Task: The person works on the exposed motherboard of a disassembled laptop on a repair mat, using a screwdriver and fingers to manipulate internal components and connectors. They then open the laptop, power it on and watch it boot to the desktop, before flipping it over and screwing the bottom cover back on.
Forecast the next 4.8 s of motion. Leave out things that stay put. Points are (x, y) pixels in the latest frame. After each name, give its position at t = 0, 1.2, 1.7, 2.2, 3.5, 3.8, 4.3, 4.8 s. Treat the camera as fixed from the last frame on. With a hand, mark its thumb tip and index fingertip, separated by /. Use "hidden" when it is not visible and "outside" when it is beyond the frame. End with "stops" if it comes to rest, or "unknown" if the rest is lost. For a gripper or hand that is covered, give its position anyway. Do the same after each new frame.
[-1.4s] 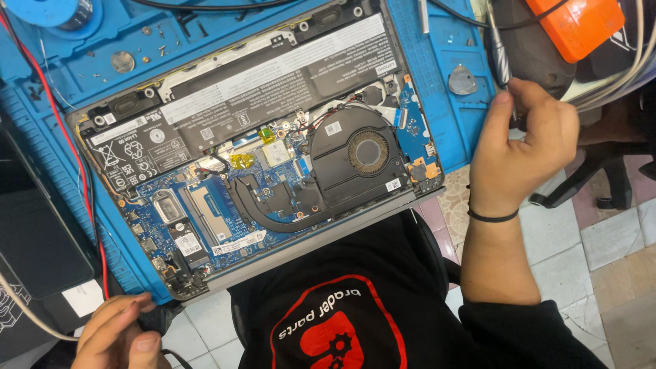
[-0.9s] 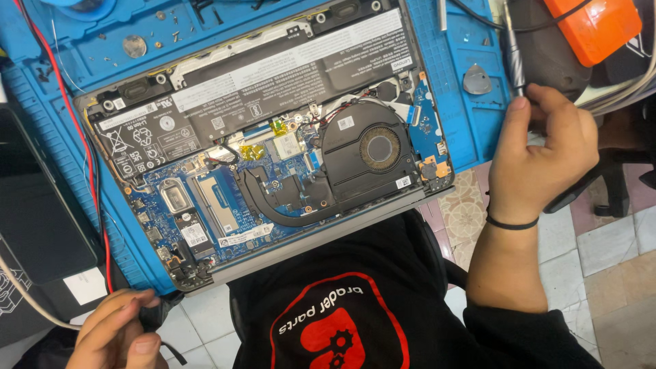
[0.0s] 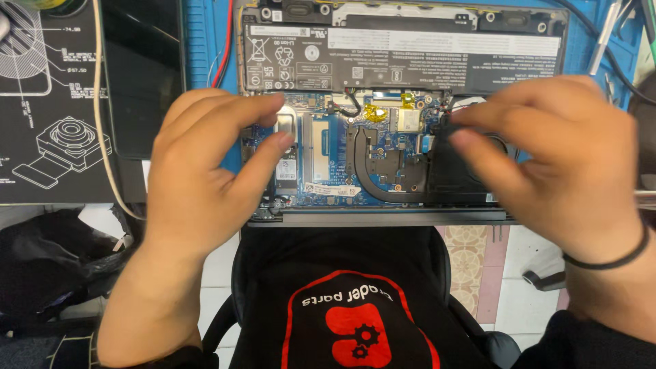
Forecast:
left hand: (283, 142)/(271, 106) (295, 153)/(259, 106) (294, 163)/(245, 103) (309, 186)/(241, 102) (314, 211)/(200, 84) (321, 211)/(227, 97) (311, 206)/(217, 94) (316, 213)/(204, 87)
right hand: (456, 142)/(463, 124) (348, 108)/(358, 100) (352, 109)/(352, 104) (348, 106)/(346, 96) (352, 107)/(344, 94) (352, 115)/(344, 98) (354, 112)/(348, 97) (352, 107)/(346, 95)

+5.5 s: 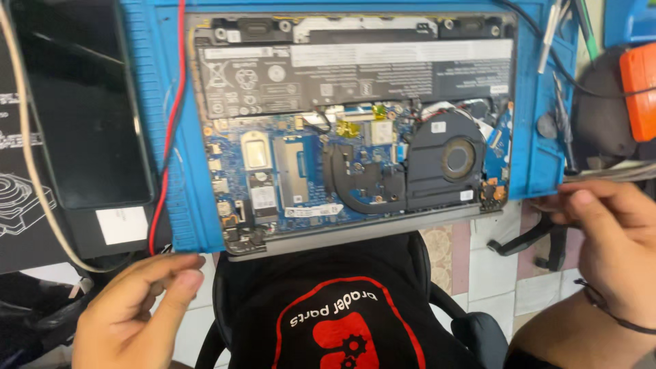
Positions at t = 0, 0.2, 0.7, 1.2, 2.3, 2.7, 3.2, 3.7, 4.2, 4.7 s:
grey Lenovo laptop: (354, 131) (354, 131) (372, 148) (365, 139) (380, 231) (385, 262) (377, 281) (370, 290) stops
left hand: (196, 275)/(190, 251) (186, 269)/(173, 247) (252, 193)/(181, 161) (214, 111)/(212, 166) (240, 300)/(246, 286) (268, 321)/(270, 307) (278, 334)/(280, 314) outside/(282, 340) (274, 338)/(277, 317) (285, 327)/(284, 315)
right hand: (576, 193)/(556, 185) (516, 214)/(506, 204) (518, 191)/(508, 185) (505, 187)/(498, 179) (480, 266)/(476, 252) (462, 260)/(464, 252) (447, 272)/(443, 252) (436, 274)/(434, 259) (440, 274)/(438, 260) (440, 268)/(443, 262)

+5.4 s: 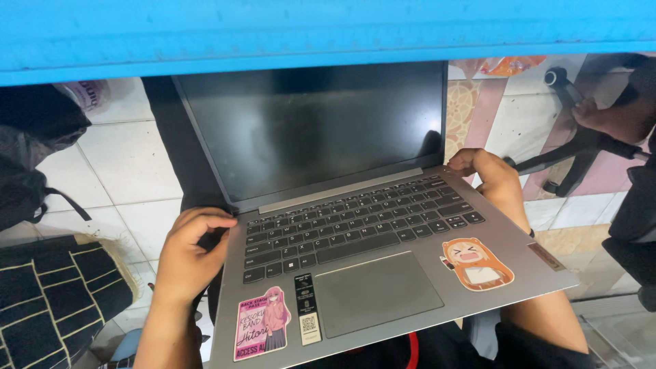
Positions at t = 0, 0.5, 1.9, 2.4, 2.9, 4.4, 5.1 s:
grey Lenovo laptop: (343, 202) (349, 200) (348, 195) (345, 197) (343, 192) (343, 166) (342, 167)
left hand: (234, 234)/(232, 222) (234, 229)/(235, 219) (148, 125)/(160, 119) (208, 155)/(231, 180) (181, 161)/(229, 142) (149, 158)/(211, 120) (147, 158)/(209, 120)
right hand: (442, 182)/(454, 168) (445, 172)/(456, 163) (452, 166)/(451, 152) (472, 117)/(431, 122) (467, 113)/(433, 110) (493, 107)/(458, 92) (494, 108)/(460, 95)

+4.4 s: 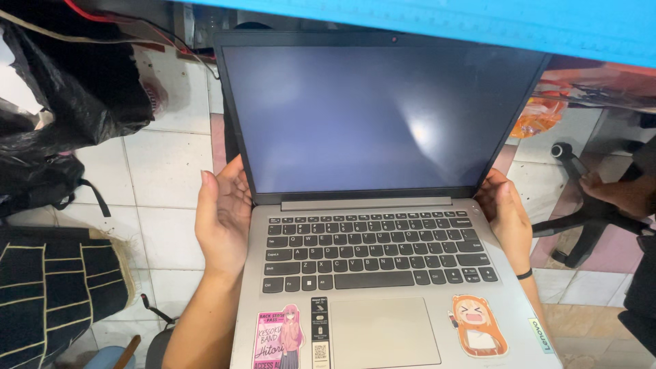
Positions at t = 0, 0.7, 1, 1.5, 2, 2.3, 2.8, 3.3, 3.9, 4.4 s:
grey Lenovo laptop: (367, 210) (366, 211) (365, 211) (363, 218) (362, 235) (361, 241) (358, 241) (359, 238) (362, 239) (365, 241)
left hand: (202, 172)/(258, 150) (200, 172)/(256, 150) (199, 176)/(256, 152) (206, 176)/(263, 159) (214, 184)/(272, 175) (221, 187)/(269, 183) (200, 206)/(221, 193) (198, 210)/(225, 195) (215, 209)/(232, 194) (220, 206)/(241, 190)
right hand: (509, 180)/(477, 162) (509, 181)/(478, 165) (507, 181)/(476, 166) (502, 184)/(469, 173) (489, 195)/(456, 188) (484, 195)/(450, 193) (479, 199)/(449, 195) (485, 186)/(429, 193) (493, 188)/(435, 193) (502, 179)/(447, 196)

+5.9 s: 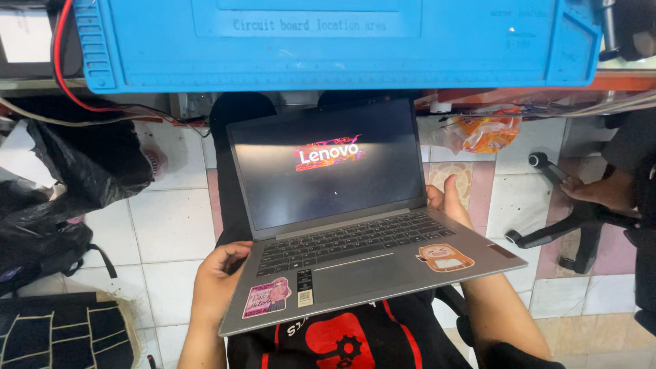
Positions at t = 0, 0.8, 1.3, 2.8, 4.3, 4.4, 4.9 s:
left hand: (258, 254)/(254, 243) (260, 264)/(259, 239) (263, 264)/(260, 236) (255, 269)/(259, 235) stops
right hand: (450, 164)/(403, 178) (430, 220)/(427, 191) (433, 230)/(431, 210) (432, 228)/(431, 205) (429, 220)/(430, 198) (428, 220)/(429, 200) (429, 220)/(429, 207)

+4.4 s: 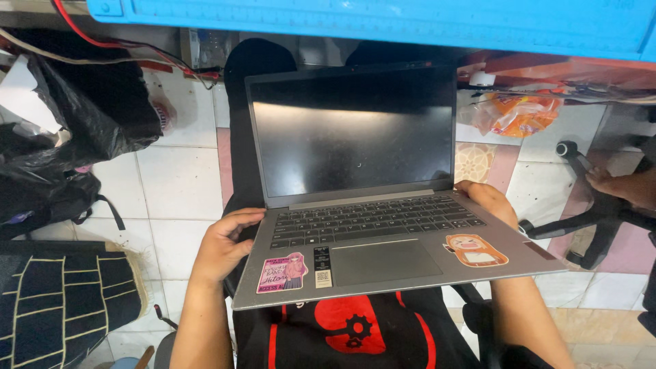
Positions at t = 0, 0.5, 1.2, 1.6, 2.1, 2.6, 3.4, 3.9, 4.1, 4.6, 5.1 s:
left hand: (268, 238)/(270, 205) (265, 238)/(270, 205) (270, 233)/(269, 199) (265, 236)/(271, 201) (265, 235)/(271, 200) (264, 233)/(271, 201) (261, 240)/(269, 208) (258, 240)/(267, 210) (258, 245)/(265, 211) (265, 258)/(266, 213) (263, 257)/(265, 214)
right hand: (449, 204)/(452, 182) (450, 204)/(452, 189) (639, 31)/(654, 3) outside outside outside (488, 177)/(480, 165) (556, 227)/(512, 189) (471, 220)/(426, 222) (424, 242)/(399, 233) (420, 249)/(391, 235)

